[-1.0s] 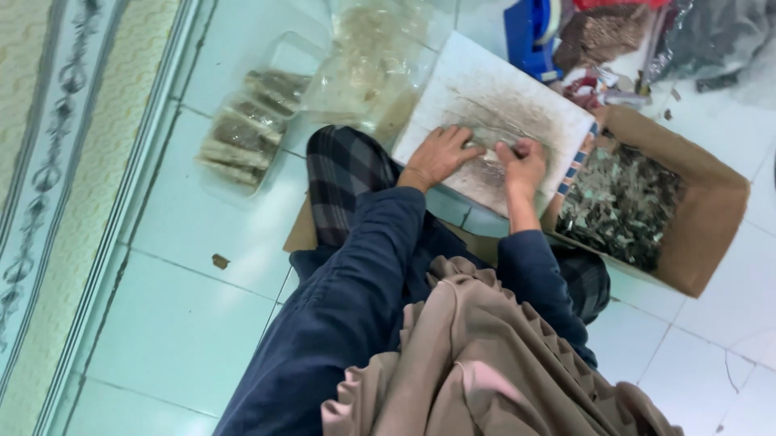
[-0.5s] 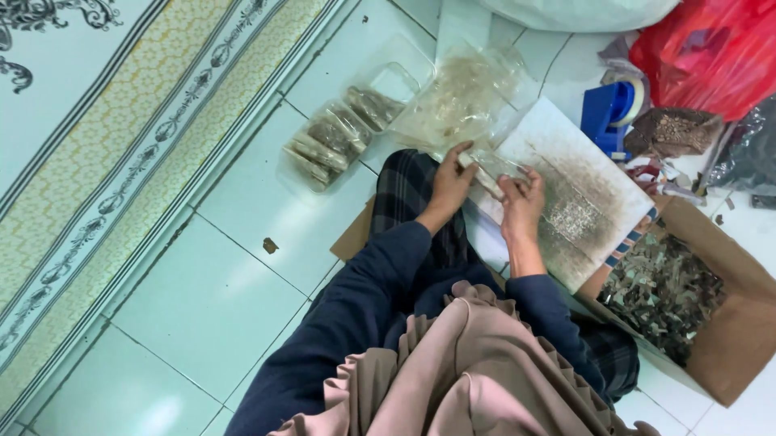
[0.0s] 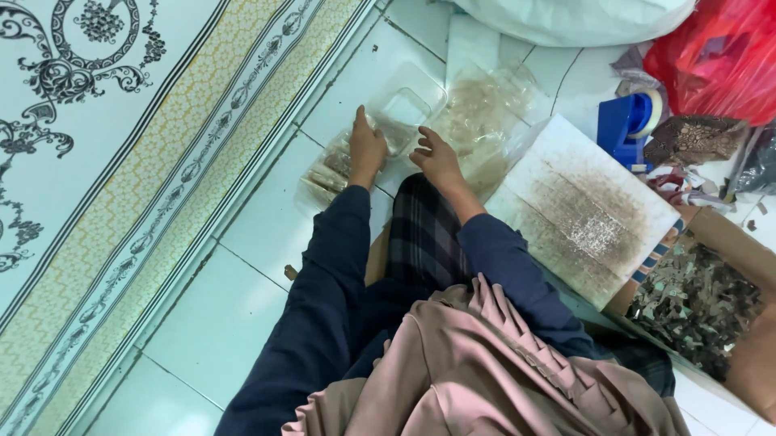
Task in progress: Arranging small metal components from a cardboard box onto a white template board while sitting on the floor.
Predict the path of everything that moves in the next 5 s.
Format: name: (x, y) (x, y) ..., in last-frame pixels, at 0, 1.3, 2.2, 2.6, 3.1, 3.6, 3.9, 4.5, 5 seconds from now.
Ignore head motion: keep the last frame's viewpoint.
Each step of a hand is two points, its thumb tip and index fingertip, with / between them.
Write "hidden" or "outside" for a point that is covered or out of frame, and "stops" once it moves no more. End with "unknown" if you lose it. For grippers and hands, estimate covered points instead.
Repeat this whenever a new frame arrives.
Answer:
brown patterned cloth rag: (694, 139) (727, 136) (649, 261) (634, 282) (632, 265) (600, 277) (609, 286) (601, 268) (638, 289)
left hand: (376, 132)/(361, 108) (618, 221)/(633, 217) (619, 290)/(582, 269) (593, 268)/(592, 268) (609, 281)/(595, 279) (583, 257)/(565, 271) (579, 249)/(578, 266) (574, 247)/(564, 262) (621, 328)/(622, 307)
right hand: (412, 155)/(422, 127) (661, 148)/(668, 142) (600, 282)/(641, 259) (599, 286)/(628, 260) (647, 289)/(598, 264) (631, 306)/(579, 269) (644, 313)/(591, 270) (646, 316)/(586, 274) (645, 300)/(611, 266)

